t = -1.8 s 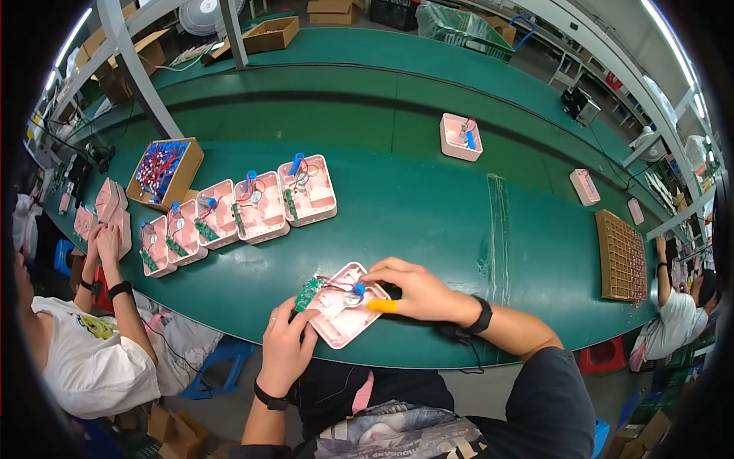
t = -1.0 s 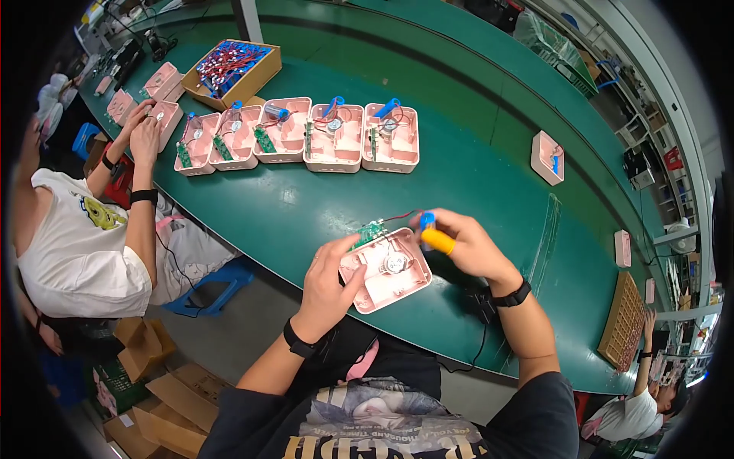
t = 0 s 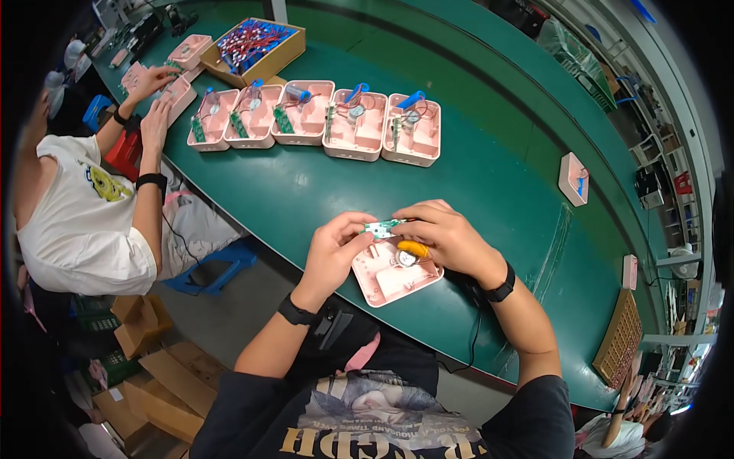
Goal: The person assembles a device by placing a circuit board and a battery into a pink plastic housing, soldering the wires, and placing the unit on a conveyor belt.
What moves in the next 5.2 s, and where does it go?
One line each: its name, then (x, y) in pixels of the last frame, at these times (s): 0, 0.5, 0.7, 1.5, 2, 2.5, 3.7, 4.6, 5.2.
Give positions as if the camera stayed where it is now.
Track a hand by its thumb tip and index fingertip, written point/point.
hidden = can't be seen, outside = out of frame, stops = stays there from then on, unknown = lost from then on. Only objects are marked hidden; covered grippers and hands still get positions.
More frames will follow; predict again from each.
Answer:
pink plastic housing: (396, 270) (398, 267) (397, 263) (412, 281) (411, 287) (415, 290) (414, 282) stops
green circuit board: (383, 228) (403, 236) (417, 239) (416, 235) (401, 256) (405, 254) (394, 256) stops
left hand: (370, 235)/(370, 218) (383, 295)/(367, 228) (374, 282)/(375, 218) (379, 264)/(397, 224) (390, 271)/(398, 237) (390, 270)/(399, 253) (391, 274)/(394, 263) (374, 267)/(378, 259) (381, 272)/(388, 261)
right hand: (408, 244)/(396, 231) (429, 249)/(421, 237) (439, 252)/(432, 240) (435, 255)/(434, 242) (427, 264)/(422, 254) (424, 262)/(418, 249) (441, 288)/(435, 273) (426, 306)/(417, 293) (440, 285)/(433, 267)

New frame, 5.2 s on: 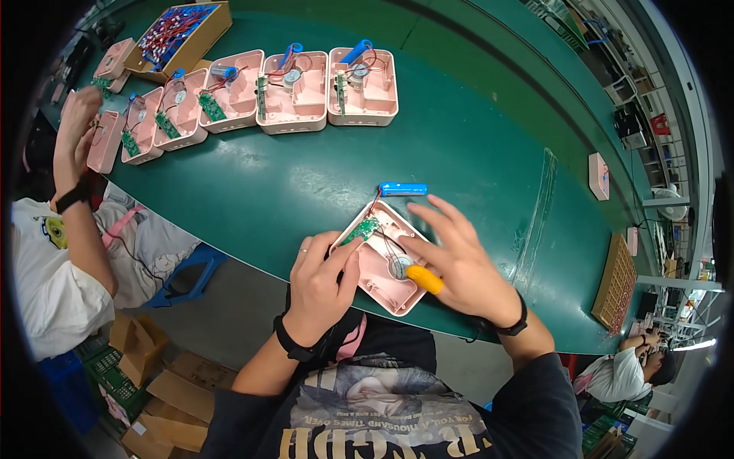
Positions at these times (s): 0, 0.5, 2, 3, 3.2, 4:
pink plastic housing: (385, 259) (384, 261) (375, 255) (406, 260) (414, 263) (437, 255)
green circuit board: (362, 231) (365, 237) (361, 236) (358, 230) (355, 231) (374, 213)
blue cylindrical battery: (403, 189) (403, 189) (401, 237) (411, 239) (417, 243) (447, 233)
left hand: (353, 255)/(359, 240) (360, 258)/(364, 242) (362, 257)/(363, 242) (354, 257)/(357, 240) (350, 257)/(356, 240) (362, 159)/(354, 136)
right hand: (421, 261)/(410, 241) (416, 269)/(403, 248) (413, 248)/(404, 227) (394, 300)/(407, 238) (392, 301)/(405, 240) (407, 279)/(426, 227)

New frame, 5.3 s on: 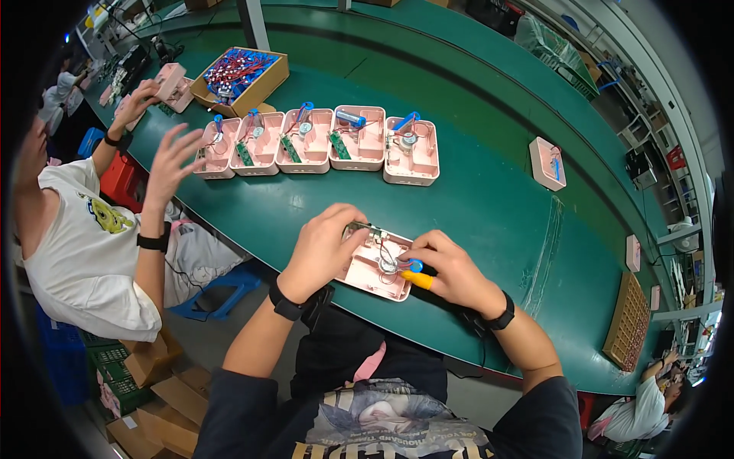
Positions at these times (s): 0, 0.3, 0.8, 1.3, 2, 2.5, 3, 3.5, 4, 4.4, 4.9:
pink plastic housing: (376, 263) (382, 265) (390, 268) (387, 269) (407, 276) (410, 296) stops
green circuit board: (365, 228) (370, 239) (384, 250) (380, 249) (412, 231) (390, 263) (395, 263) stops
blue cylindrical battery: (409, 265) (425, 235) (411, 213) stops
left hand: (365, 233)/(361, 218) (358, 242)/(357, 239) (369, 250)/(373, 249) (371, 262)/(369, 246) (380, 278)/(378, 242) (392, 281)/(392, 258) (390, 281)/(393, 270) stops
right hand: (409, 279)/(403, 255) (425, 233)/(417, 213) (417, 248)/(405, 226) (410, 262)/(402, 249) (431, 250)/(432, 238) (421, 273)/(414, 261) (421, 274)/(412, 264) (423, 274)/(413, 263) (420, 273)/(414, 261) (423, 272)/(416, 262) (425, 270)/(420, 263)

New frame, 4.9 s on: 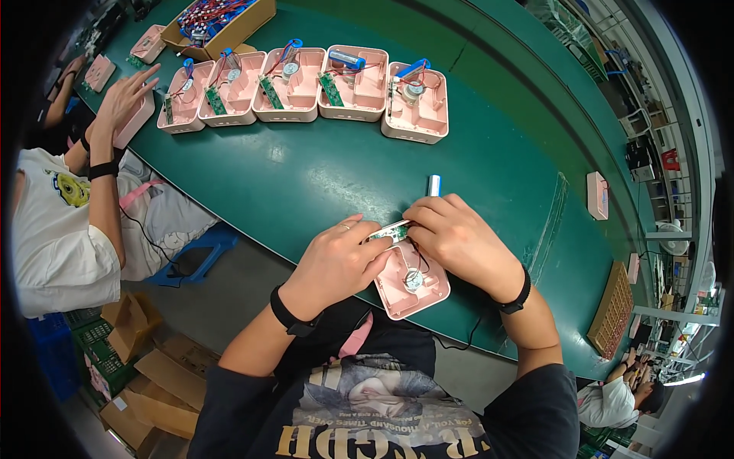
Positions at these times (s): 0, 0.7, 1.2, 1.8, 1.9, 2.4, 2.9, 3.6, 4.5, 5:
pink plastic housing: (409, 272) (412, 257) (415, 253) (410, 247) (409, 248) (404, 250) (402, 251) (402, 250) (391, 251) (416, 258)
green circuit board: (395, 234) (381, 233) (382, 231) (377, 221) (377, 222) (375, 224) (375, 223) (368, 230) (375, 232) (370, 235)
blue cylindrical battery: (434, 186) (434, 186) (434, 186) (434, 186) (434, 186) (434, 186) (434, 186) (431, 222) (409, 241) (425, 241)
left hand: (383, 253)/(387, 241) (379, 252)/(379, 242) (376, 252)/(376, 244) (367, 241)/(365, 235) (367, 242)/(366, 235) (365, 243)/(364, 238) (365, 244)/(365, 236) (367, 250)/(364, 244) (377, 233)/(372, 221) (370, 213)/(376, 208)
right hand: (423, 245)/(418, 236) (431, 262)/(429, 243) (427, 264)/(424, 245) (431, 268)/(419, 252) (427, 268)/(416, 252) (423, 267)/(412, 244) (441, 260)/(431, 246) (432, 235)/(420, 210) (443, 266)/(438, 247) (432, 263)/(432, 247)

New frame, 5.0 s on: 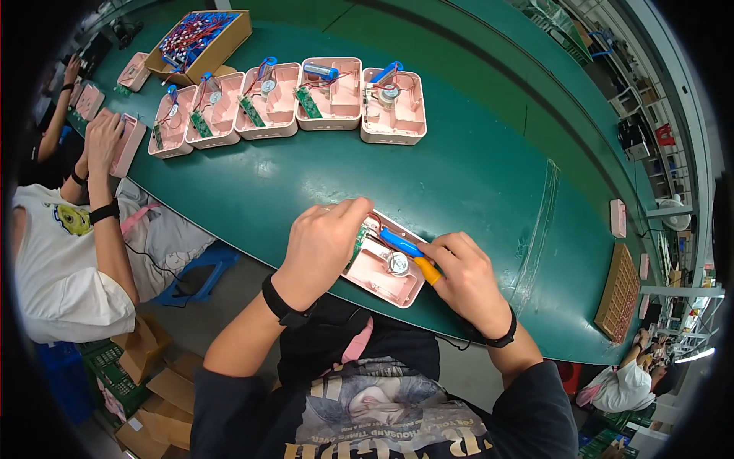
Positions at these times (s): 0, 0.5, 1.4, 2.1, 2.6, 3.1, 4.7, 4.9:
pink plastic housing: (385, 260) (395, 258) (377, 263) (523, 112) (472, 91) stops
green circuit board: (359, 241) (354, 243) (345, 247) hidden hidden hidden hidden hidden
blue cylindrical battery: (400, 243) (402, 238) (392, 244) (541, 118) (495, 97) stops
pink plastic housing: (393, 107) (393, 107) (393, 107) (395, 136) (319, 253) (325, 256) (350, 277) (349, 275)
green circuit board: (367, 99) (367, 99) (367, 99) (368, 126) (301, 222) (316, 218) (326, 245) (326, 242)
blue cylindrical battery: (385, 72) (385, 72) (385, 72) (394, 99) (349, 241) (381, 205) hidden (356, 197)
left hand: (357, 220)/(362, 214) (359, 223)/(368, 213) (329, 247)/(330, 228) (380, 193)/(372, 166) (285, 249)/(284, 219) (299, 231)/(296, 224) (332, 258)/(332, 224) (330, 254)/(328, 230)
right hand: (423, 263)/(421, 248) (413, 263)/(405, 245) (384, 309)/(389, 244) (508, 140)/(536, 120) (456, 155)/(470, 114) (386, 223)/(377, 200) (365, 247)/(355, 235) (366, 247)/(356, 233)

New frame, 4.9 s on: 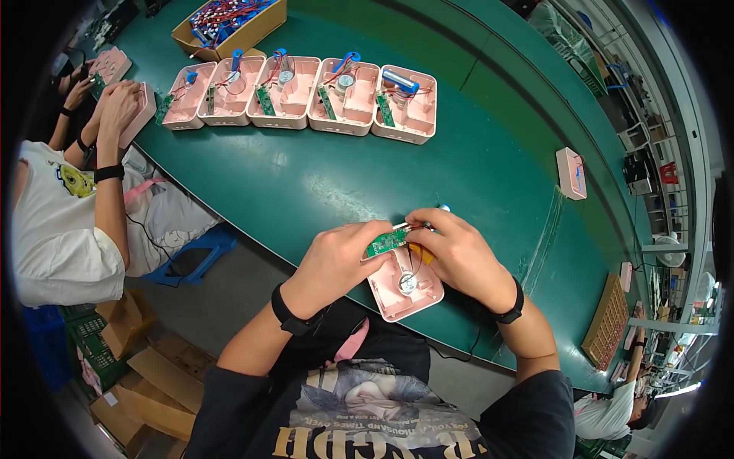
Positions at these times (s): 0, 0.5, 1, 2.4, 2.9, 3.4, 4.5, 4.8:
pink plastic housing: (404, 275) (406, 276) (407, 274) (407, 259) (402, 260) (400, 259) (398, 257) (470, 205)
green circuit board: (385, 242) (393, 241) (392, 237) (382, 233) (377, 234) (378, 234) (375, 239) (456, 179)
blue cylindrical battery: (443, 210) (443, 210) (443, 210) (443, 210) (435, 243) (421, 245) (427, 248) (493, 204)
left hand: (384, 254)/(387, 231) (387, 255)/(386, 245) (385, 255)/(382, 245) (375, 255)/(367, 251) (374, 255)/(366, 252) (375, 254)/(369, 250) (389, 174)/(386, 157) (402, 165)/(403, 126)
right hand: (416, 251)/(411, 238) (418, 248)/(412, 237) (418, 247)/(412, 236) (425, 259)/(423, 230) (426, 258)/(423, 238) (420, 256)/(417, 239) (389, 302)/(416, 242) (457, 237)/(490, 186)

